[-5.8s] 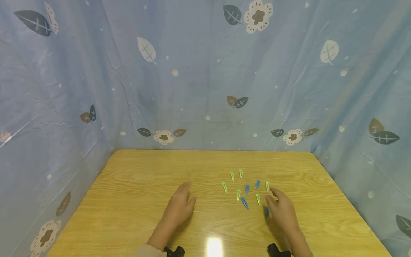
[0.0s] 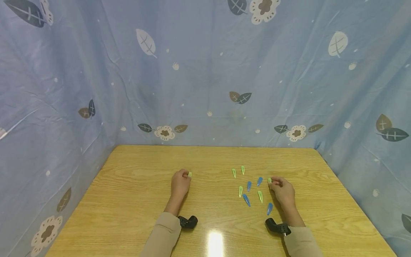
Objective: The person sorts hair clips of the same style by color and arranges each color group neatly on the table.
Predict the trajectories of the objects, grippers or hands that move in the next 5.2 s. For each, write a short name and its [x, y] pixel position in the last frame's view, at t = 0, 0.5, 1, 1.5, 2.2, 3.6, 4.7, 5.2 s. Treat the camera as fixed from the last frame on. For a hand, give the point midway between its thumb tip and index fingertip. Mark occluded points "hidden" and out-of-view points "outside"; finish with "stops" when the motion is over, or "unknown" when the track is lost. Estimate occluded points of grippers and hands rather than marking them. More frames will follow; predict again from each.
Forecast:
green hair clip: [270, 181] [271, 182] [268, 180] [238, 181] [204, 178] [194, 174] stops
right hand: [273, 183] [274, 183] [271, 179] [241, 181] [207, 178] [197, 176] [205, 180] [229, 183]

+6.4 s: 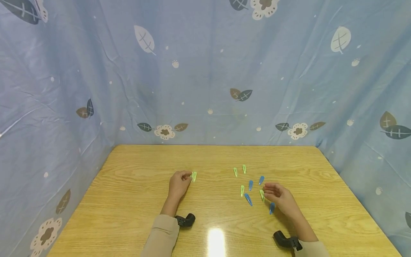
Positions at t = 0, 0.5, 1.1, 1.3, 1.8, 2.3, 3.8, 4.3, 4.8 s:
green hair clip: [262, 195] [262, 193] [261, 190] [262, 188] [262, 186] [251, 185] [200, 179] [198, 176] [197, 175]
right hand: [266, 190] [264, 193] [264, 190] [265, 188] [264, 185] [254, 184] [201, 177] stops

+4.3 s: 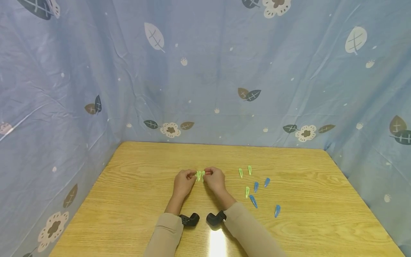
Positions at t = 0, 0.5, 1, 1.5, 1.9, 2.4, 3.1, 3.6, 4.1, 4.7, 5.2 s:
green hair clip: [247, 192] [247, 192] [247, 192] [247, 192] [247, 192] [247, 192] [247, 192] [247, 192] [247, 190] [242, 187] [240, 185]
right hand: [204, 175] [205, 176] [205, 176] [206, 176] [213, 178] [233, 182] [251, 189] [251, 190] [249, 191] [245, 189] [243, 185]

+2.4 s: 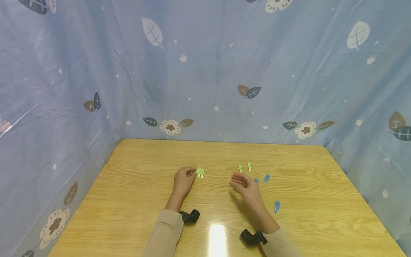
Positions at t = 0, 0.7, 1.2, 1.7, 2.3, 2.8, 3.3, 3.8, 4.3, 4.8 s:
green hair clip: [247, 189] [247, 189] [247, 189] [247, 187] [242, 184] [240, 182] [241, 181] [233, 178] [216, 178] [209, 176]
right hand: [233, 180] [251, 186] [251, 187] [249, 188] [245, 186] [243, 182] [243, 181] [235, 179] [218, 178] [211, 176]

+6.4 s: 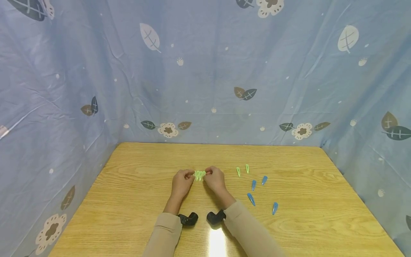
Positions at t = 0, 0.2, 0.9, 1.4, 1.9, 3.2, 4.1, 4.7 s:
green hair clip: [247, 168] [247, 168] [247, 168] [247, 168] [247, 168] [246, 164] [224, 170] [210, 175]
right hand: [206, 176] [206, 175] [210, 174] [232, 169] [250, 167] [249, 164] [227, 170] [212, 176]

